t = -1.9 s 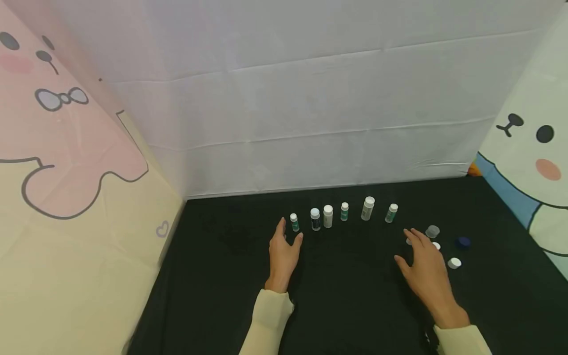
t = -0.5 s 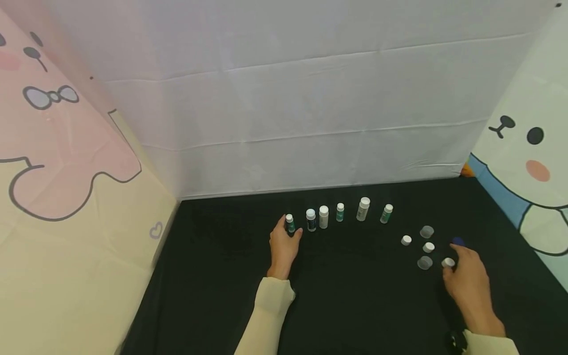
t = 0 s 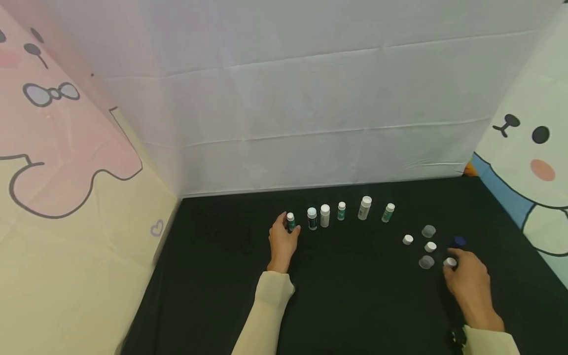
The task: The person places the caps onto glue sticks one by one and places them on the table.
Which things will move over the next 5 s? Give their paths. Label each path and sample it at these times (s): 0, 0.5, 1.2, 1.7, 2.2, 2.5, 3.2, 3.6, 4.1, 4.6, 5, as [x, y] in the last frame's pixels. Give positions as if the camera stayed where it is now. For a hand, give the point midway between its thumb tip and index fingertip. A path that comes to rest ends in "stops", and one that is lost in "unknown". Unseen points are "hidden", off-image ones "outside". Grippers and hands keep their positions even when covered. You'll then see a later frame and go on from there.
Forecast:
green and white glue stick: [291, 222] [291, 221] [292, 223] [294, 227] [292, 230] [292, 234] [293, 241] [294, 244] stops
small white cap: [450, 262] [450, 262] [450, 261] [445, 255] [419, 249] [404, 247] [374, 247] [359, 250] [348, 249] [336, 248] [330, 248]
left hand: [292, 219] [293, 220] [295, 221] [295, 224] [293, 227] [292, 231] [293, 237] [293, 241] [294, 243] stops
right hand: [450, 258] [448, 259] [450, 258] [445, 252] [418, 246] [403, 246] [374, 246] [358, 247] [345, 248] [335, 248] [328, 248]

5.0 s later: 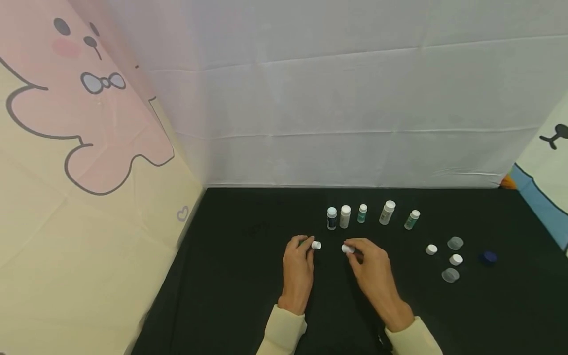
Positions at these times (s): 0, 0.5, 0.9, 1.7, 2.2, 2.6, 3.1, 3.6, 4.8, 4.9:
small white cap: [347, 248] [339, 250] [338, 252] [336, 254] [336, 254] [332, 253] [331, 254] [331, 255] [329, 264] [329, 262]
left hand: [313, 243] [315, 245] [315, 245] [316, 247] [317, 249] [318, 250] [323, 251] [322, 251] [322, 262] [322, 260]
right hand: [346, 249] [339, 249] [337, 251] [335, 254] [335, 253] [332, 253] [332, 253] [330, 255] [326, 262] [326, 261]

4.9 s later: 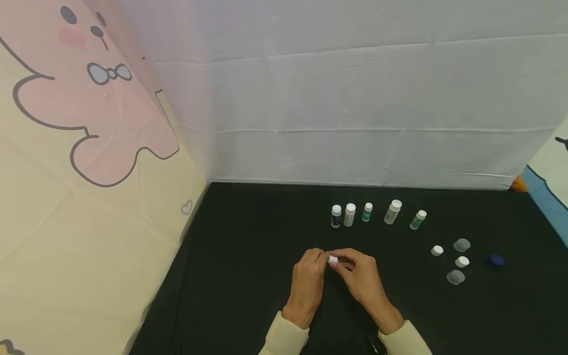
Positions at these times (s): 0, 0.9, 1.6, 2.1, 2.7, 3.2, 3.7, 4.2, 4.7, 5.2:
small white cap: [333, 260] [325, 254] [310, 253] [297, 251] [287, 249] [270, 250] [256, 250] [245, 252] [241, 251] [239, 254]
left hand: [325, 258] [318, 254] [304, 252] [293, 250] [283, 249] [266, 251] [251, 252] [241, 254] [237, 254] [235, 256]
right hand: [330, 259] [330, 254] [334, 256] [341, 255] [353, 255] [366, 255] [378, 256] [390, 258] [397, 259] [404, 261]

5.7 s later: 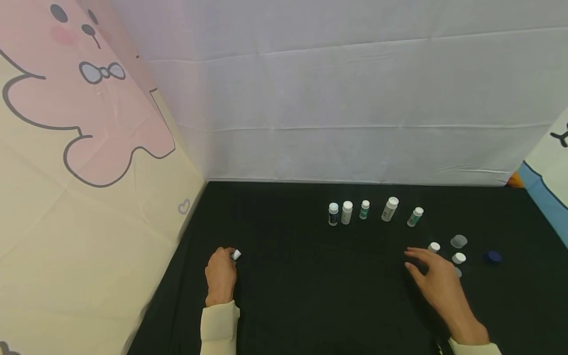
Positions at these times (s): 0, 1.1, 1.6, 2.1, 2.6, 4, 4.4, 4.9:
left hand: [232, 257] [258, 240] [277, 236] [290, 233] [297, 231] [321, 219] [327, 216] [331, 215]
right hand: [405, 258] [434, 257] [452, 256] [472, 256] [484, 256] [496, 255] stops

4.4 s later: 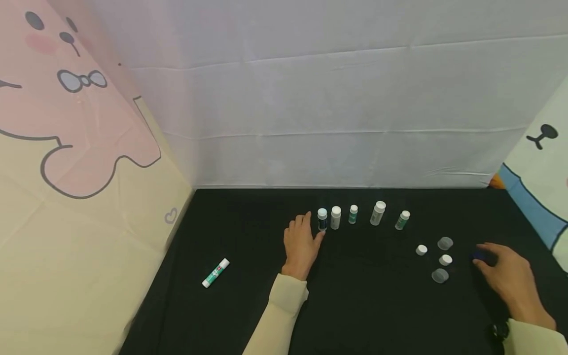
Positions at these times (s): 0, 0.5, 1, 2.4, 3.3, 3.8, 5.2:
dark blue glue stick: [322, 220] [322, 220] [323, 219] [309, 232] [306, 243] stops
dark blue cap: [479, 256] [479, 257] [478, 257] [473, 258] [409, 248] [388, 246] [332, 251]
left hand: [316, 221] [321, 219] [323, 219] [309, 230] [305, 240] [306, 241] [307, 245]
right hand: [480, 255] [478, 257] [478, 257] [471, 257] [406, 249] [386, 245] [332, 251]

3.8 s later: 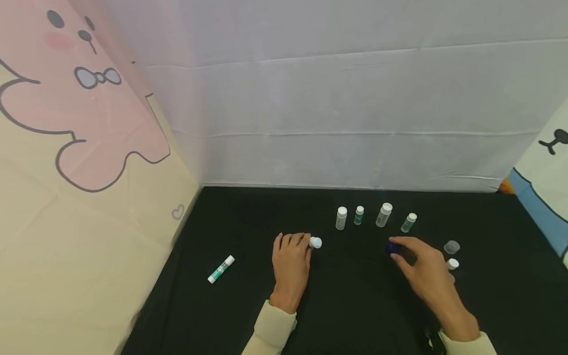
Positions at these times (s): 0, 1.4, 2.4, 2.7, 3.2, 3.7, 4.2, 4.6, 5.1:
dark blue glue stick: [311, 243] [312, 246] [312, 247] [315, 251] [318, 253] [318, 256] [315, 262] stops
dark blue cap: [394, 248] [337, 251] [325, 248] [326, 252] [329, 253] [327, 256] [323, 262] [324, 266] [325, 266]
left hand: [311, 241] [312, 244] [314, 246] [318, 248] [322, 252] [320, 255] [315, 263] stops
right hand: [392, 247] [337, 251] [326, 250] [325, 252] [326, 254] [326, 257] [321, 262] stops

